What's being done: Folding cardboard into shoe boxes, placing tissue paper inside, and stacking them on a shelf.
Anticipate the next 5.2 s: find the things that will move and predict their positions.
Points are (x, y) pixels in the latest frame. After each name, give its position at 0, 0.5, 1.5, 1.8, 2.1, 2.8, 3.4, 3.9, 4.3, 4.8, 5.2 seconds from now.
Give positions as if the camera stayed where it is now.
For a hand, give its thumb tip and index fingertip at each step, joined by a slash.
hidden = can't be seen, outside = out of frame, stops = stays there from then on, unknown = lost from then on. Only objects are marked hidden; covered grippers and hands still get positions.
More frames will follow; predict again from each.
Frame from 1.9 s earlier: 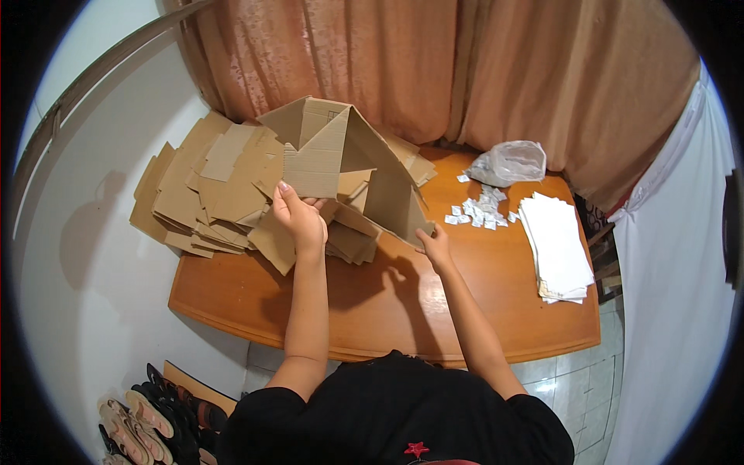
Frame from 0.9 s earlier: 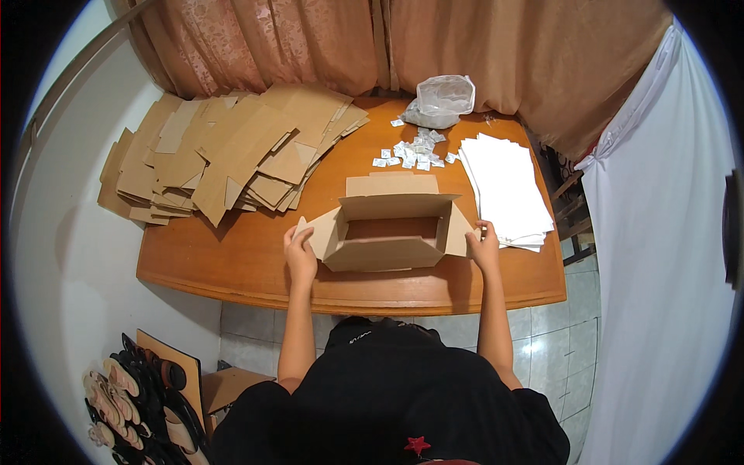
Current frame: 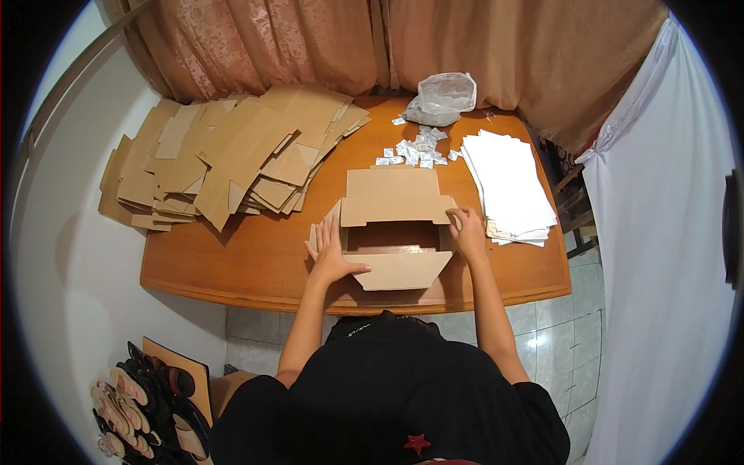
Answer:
brown cardboard shoe box: (395, 232) (396, 231) (389, 231) (389, 227) (387, 225) (389, 226) (392, 221) (391, 222) (390, 223) (390, 221) (367, 180)
left hand: (370, 272)/(334, 217) (397, 261)/(392, 225) (402, 255)/(390, 223) (359, 232)/(344, 213) (323, 220)/(313, 212) (380, 261)/(368, 242) (368, 253)/(361, 241) (366, 228)/(350, 205) (352, 232)/(336, 223) (356, 232)/(343, 236) (374, 208)/(327, 183)
right hand: (452, 227)/(453, 208) (465, 225)/(475, 217) (420, 226)/(438, 198) (414, 226)/(435, 193) (414, 226)/(431, 193) (412, 224)/(431, 194) (427, 203)/(436, 191) (418, 225)/(432, 197) (417, 224)/(422, 196) (419, 219)/(426, 193) (424, 207)/(436, 185)

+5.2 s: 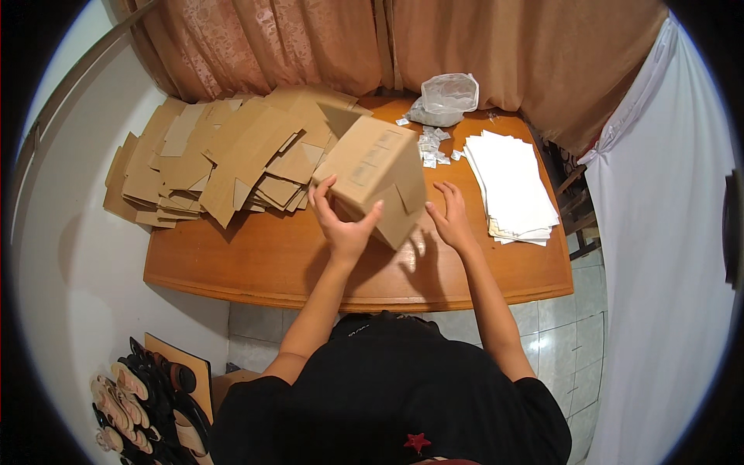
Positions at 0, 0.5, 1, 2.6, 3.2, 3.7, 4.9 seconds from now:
brown cardboard shoe box: (370, 177) (388, 208) (397, 222) (395, 213) stops
white tissue paper sheet: (513, 185) (513, 185) (513, 185) (513, 185) (510, 182) (486, 209) (396, 209)
left hand: (376, 205)/(331, 180) (424, 247)/(442, 242) (401, 225)/(401, 200) (486, 232)/(486, 218) (486, 224)/(481, 222) (470, 201)/(473, 200) (359, 218)/(349, 196)
right hand: (426, 205)/(438, 183) (445, 200)/(451, 206) (449, 225)/(446, 217) (491, 234)/(496, 223) (497, 228)/(500, 226) (469, 245)/(473, 243) (406, 201)/(407, 188)

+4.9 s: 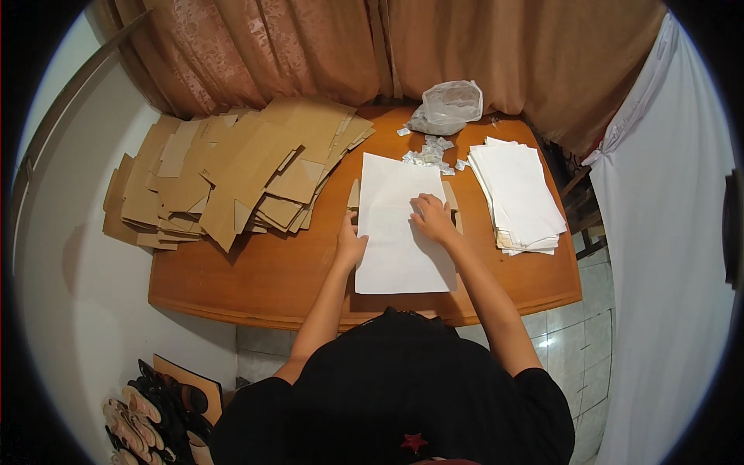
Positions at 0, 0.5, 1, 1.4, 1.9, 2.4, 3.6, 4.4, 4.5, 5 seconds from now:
small silica gel packet: hidden hidden hidden hidden hidden hidden (424, 175) (427, 169) (436, 189) (406, 245)
left hand: (366, 236)/(354, 213) (360, 224)/(361, 212) (369, 234)/(364, 218) (427, 263)/(414, 255) (419, 263)/(403, 259) (379, 208)/(368, 196) (422, 229)/(413, 206) (415, 228)/(409, 205) (411, 229)/(405, 205) (358, 197)/(354, 197)
right hand: (414, 217)/(414, 203) (421, 220)/(424, 210) (419, 210)/(418, 199) (414, 210)/(413, 203) (417, 213)/(416, 201) (434, 210)/(439, 195) (422, 179)/(423, 166) (425, 171)/(426, 167) (425, 183)/(426, 179) (445, 203)/(455, 198)

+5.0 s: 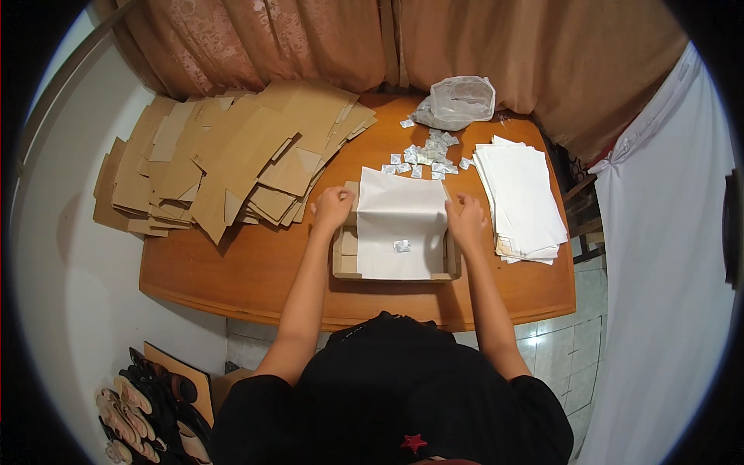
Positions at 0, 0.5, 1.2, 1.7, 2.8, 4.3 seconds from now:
white tissue paper sheet: (401, 226) (402, 222) (402, 237) (407, 244) (396, 248) hidden
left hand: (354, 192)/(350, 191) (369, 199)/(366, 194) (351, 212)/(355, 207) (354, 224)/(345, 205) (348, 252)/(347, 230) (361, 246)/(339, 231)
right hand: (445, 205)/(455, 199) (440, 198)/(457, 189) (451, 216)/(451, 213) (458, 226)/(463, 206) (453, 241)/(469, 217) (433, 266)/(443, 255)

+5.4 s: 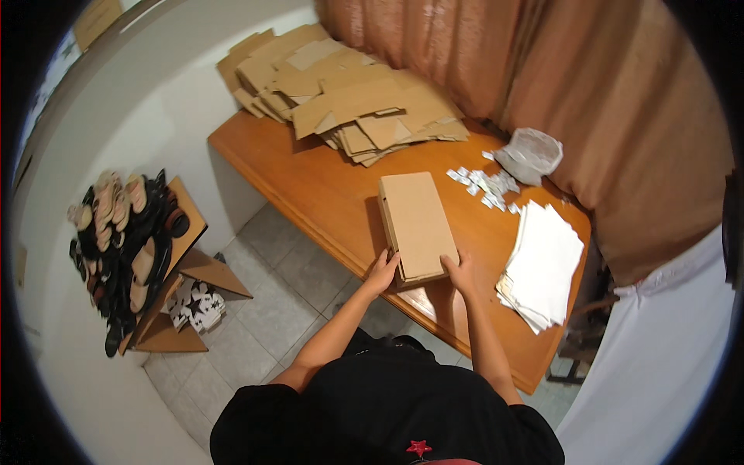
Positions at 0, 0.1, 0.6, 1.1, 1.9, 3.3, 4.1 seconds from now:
brown cardboard shoe box: (416, 227) (410, 228) (296, 169) (119, 7) hidden hidden hidden
left hand: (401, 251)/(388, 246) (388, 249)/(377, 246) (270, 214)/(268, 197) (87, 46)/(94, 35) unknown
right hand: (444, 257)/(455, 246) (431, 260)/(441, 250) (312, 236)/(337, 199) (139, 37)/outside unknown

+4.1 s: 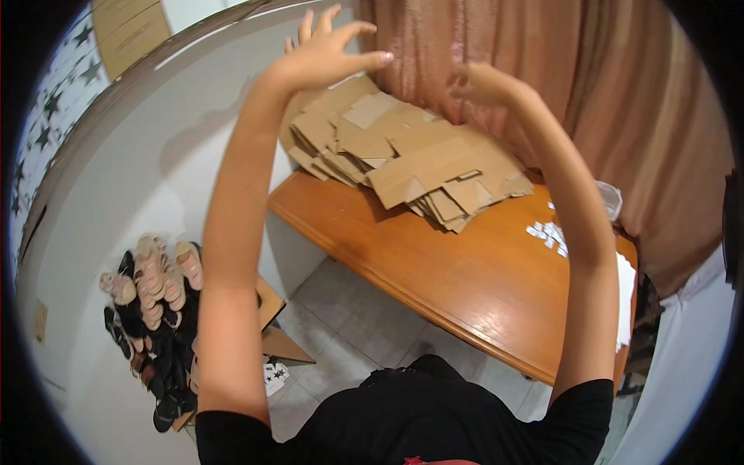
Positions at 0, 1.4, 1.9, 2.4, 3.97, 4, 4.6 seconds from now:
brown cardboard shoe box: (432, 163) (439, 152) (500, 252) (549, 265) (531, 295) (530, 295) (528, 302)
left hand: (383, 67)/(363, 32) (418, 155)/(420, 151) (487, 198)/(491, 194) (550, 220)/(553, 210) (497, 297)/(476, 267) (499, 301)/(476, 267) (497, 320)/(483, 261)
right hand: (451, 92)/(449, 86) (480, 221)/(499, 226) (509, 301)/(496, 299) (519, 331)/(531, 325) (574, 320)/(580, 314) (571, 319)/(578, 313) (567, 321)/(572, 306)

